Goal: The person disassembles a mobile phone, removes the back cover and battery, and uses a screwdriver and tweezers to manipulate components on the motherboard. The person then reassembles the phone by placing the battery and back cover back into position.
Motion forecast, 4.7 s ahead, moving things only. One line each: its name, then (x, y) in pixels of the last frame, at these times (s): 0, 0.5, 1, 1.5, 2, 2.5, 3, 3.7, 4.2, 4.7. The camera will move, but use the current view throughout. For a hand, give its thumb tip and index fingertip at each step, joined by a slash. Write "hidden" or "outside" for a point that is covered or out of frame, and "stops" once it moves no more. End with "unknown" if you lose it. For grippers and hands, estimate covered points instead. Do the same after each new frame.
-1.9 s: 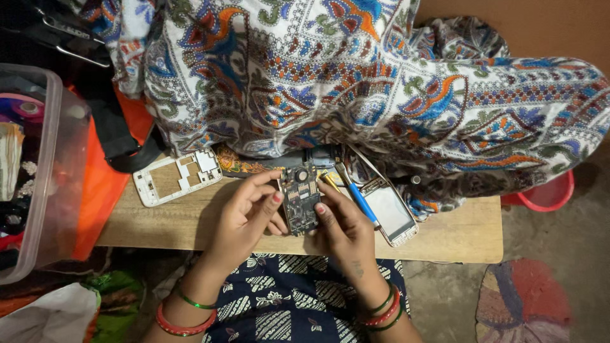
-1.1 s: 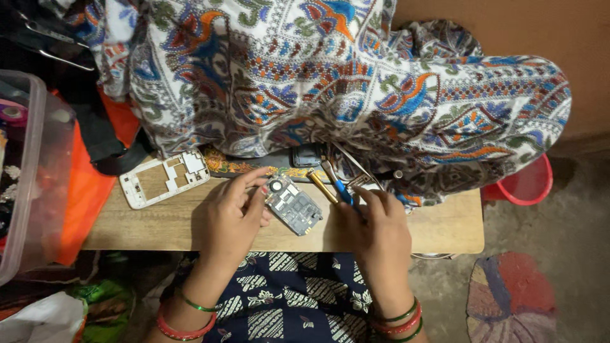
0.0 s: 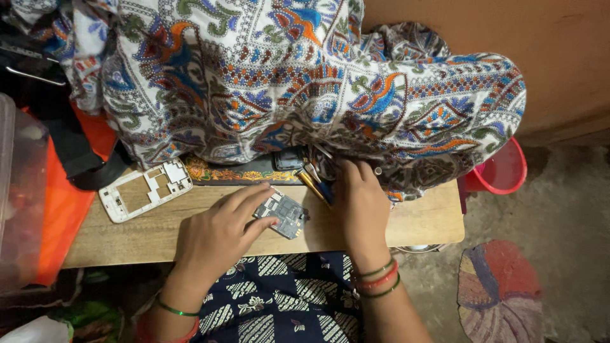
silver metal tweezers: (326, 153) (319, 161) (389, 195) (324, 221) (322, 215) (319, 206) stops
right hand: (342, 179)/(340, 163) (339, 176)/(340, 163) (367, 193)/(370, 179) (323, 228)/(316, 211) (329, 225)/(313, 204) (328, 187)/(325, 174) (339, 167)/(343, 166) (338, 163)/(337, 154) (372, 226)/(373, 213) (358, 225)/(365, 218)

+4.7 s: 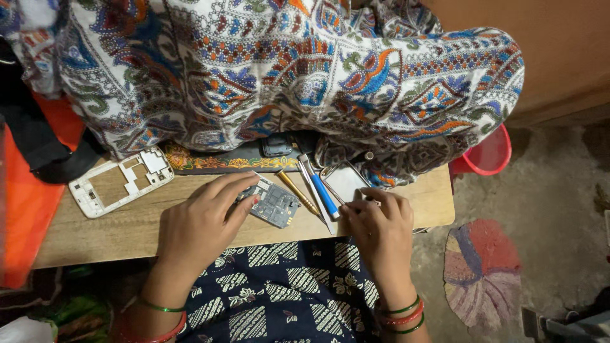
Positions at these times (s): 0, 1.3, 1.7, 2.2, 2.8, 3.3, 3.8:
phone front frame with clear touchscreen: (347, 187) (298, 244) (297, 252) (301, 259) (309, 252) (314, 249) (309, 240)
left hand: (255, 200)/(253, 180) (280, 247)/(271, 190) (267, 251)/(265, 224) (248, 225)/(269, 215) (275, 291)/(286, 258) (290, 261)/(277, 245) (272, 270)/(278, 239)
right hand: (347, 209)/(353, 201) (318, 256)/(331, 242) (330, 262)/(337, 256) (343, 260)/(353, 256) (352, 256)/(358, 268) (348, 255)/(347, 276) (349, 247)/(349, 266)

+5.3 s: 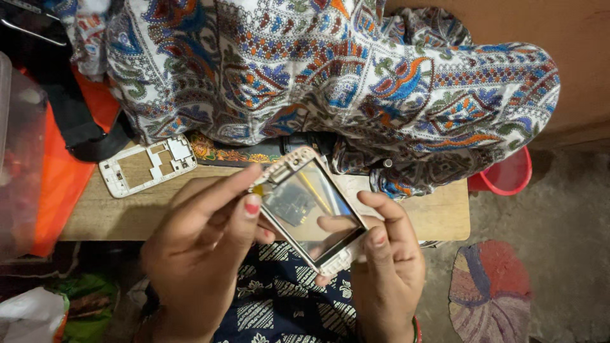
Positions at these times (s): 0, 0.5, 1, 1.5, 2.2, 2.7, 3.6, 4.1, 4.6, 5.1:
white plastic phone housing: (148, 166) (148, 166) (148, 166) (148, 166) (148, 160) (189, 174) (317, 208) (310, 214) (316, 242) (325, 226)
phone front frame with clear touchscreen: (309, 212) (287, 206) (293, 228) (296, 224) (370, 194) (363, 194) hidden hidden (350, 185) (350, 185)
left hand: (255, 202)/(250, 169) (228, 200)/(223, 173) (255, 238)/(274, 174) (273, 239)/(299, 190) (178, 192)/(135, 154) (183, 182)/(192, 174) (281, 233)/(287, 202) (254, 212)/(266, 193) (276, 261)/(277, 230) (281, 251)/(286, 230)
right hand: (381, 230)/(364, 196) (333, 259)/(356, 201) (345, 256)/(331, 239) (339, 241)/(341, 245) (386, 222)/(405, 200) (384, 213)/(395, 198) (377, 210)/(355, 198) (382, 224)/(359, 203) (370, 207)/(365, 198) (371, 206)/(365, 179)

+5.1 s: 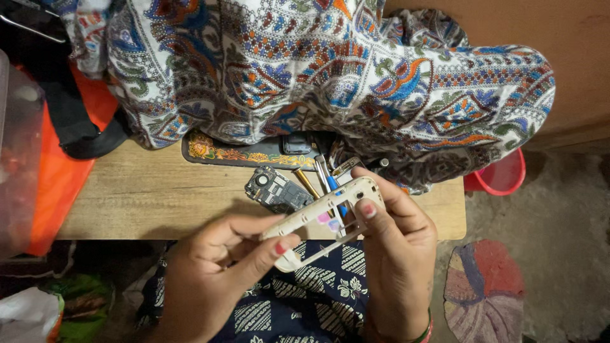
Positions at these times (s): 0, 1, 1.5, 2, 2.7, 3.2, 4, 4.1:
white plastic phone housing: (322, 223) (263, 215) (265, 215) (267, 219) (274, 220) (277, 220) (274, 210) (276, 213)
blue-handled brush: (333, 186) (335, 191) (347, 187) (369, 251) (316, 291) (324, 265) (346, 251) (355, 246)
left hand: (278, 249)/(283, 228) (246, 206)/(248, 218) (255, 203)/(263, 208) (270, 211)/(259, 173) (272, 225)/(264, 198) (272, 227)/(266, 197) (271, 213)/(260, 188) (276, 214)/(263, 191)
right hand: (369, 204)/(363, 176) (347, 196)/(351, 191) (349, 201)/(351, 183) (357, 259)/(370, 236) (307, 249)/(306, 239) (301, 250)/(310, 229) (315, 227)/(328, 220) (324, 217)/(333, 222)

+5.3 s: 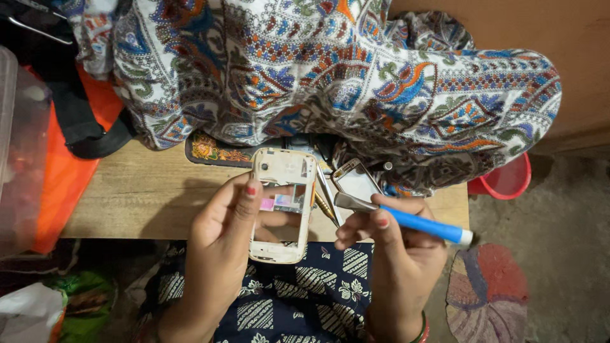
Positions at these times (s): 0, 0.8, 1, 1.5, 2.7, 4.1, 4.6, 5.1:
white plastic phone housing: (281, 206) (278, 195) (278, 194) (288, 209) (287, 217) (326, 234) (314, 230) (313, 232)
blue-handled brush: (410, 221) (353, 176) (344, 180) stops
left hand: (252, 188)/(275, 180) (237, 188)/(271, 167) (238, 190)/(269, 172) (251, 221)/(267, 205) (255, 237)/(271, 200) (296, 282)/(278, 243) (287, 281)/(254, 220) (288, 283)/(257, 224)
right hand: (385, 211)/(379, 198) (343, 190)/(361, 200) (359, 185)/(362, 184) (326, 217)/(342, 205) (336, 208)/(336, 197) (317, 262)/(330, 267) (302, 269)/(321, 275) (297, 274)/(316, 278)

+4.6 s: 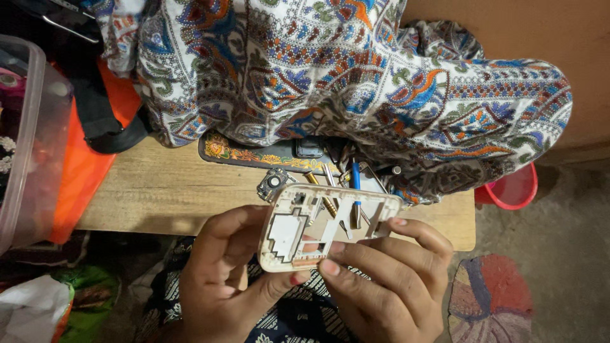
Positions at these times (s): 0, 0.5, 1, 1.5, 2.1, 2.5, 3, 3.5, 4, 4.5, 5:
white plastic phone housing: (327, 227) (326, 229) (319, 216) (318, 212) (317, 232) (304, 213) (268, 218) (260, 207) (262, 222) (265, 247) (262, 253)
silver metal tweezers: (332, 181) (332, 181) (332, 181) (332, 181) (332, 181) (332, 181) (332, 181) (356, 192) (382, 203) (346, 229) (344, 228)
left hand: (298, 275)/(268, 215) (300, 277)/(271, 218) (280, 251)/(255, 203) (275, 245)/(252, 198) (287, 269)/(245, 222) (272, 245)/(242, 196) (283, 221)/(306, 211) (272, 214)/(292, 186) (288, 228)/(304, 194) (288, 251)/(299, 210) (289, 257)/(298, 218)
right hand: (314, 264)/(335, 268) (310, 269)/(329, 271) (421, 220)/(417, 209) (377, 237)/(384, 196) (376, 231)/(366, 204) (367, 226)/(354, 189) (362, 198)/(365, 192) (333, 192)/(342, 193) (383, 223)/(394, 212) (349, 250)/(365, 233) (347, 246)/(361, 232)

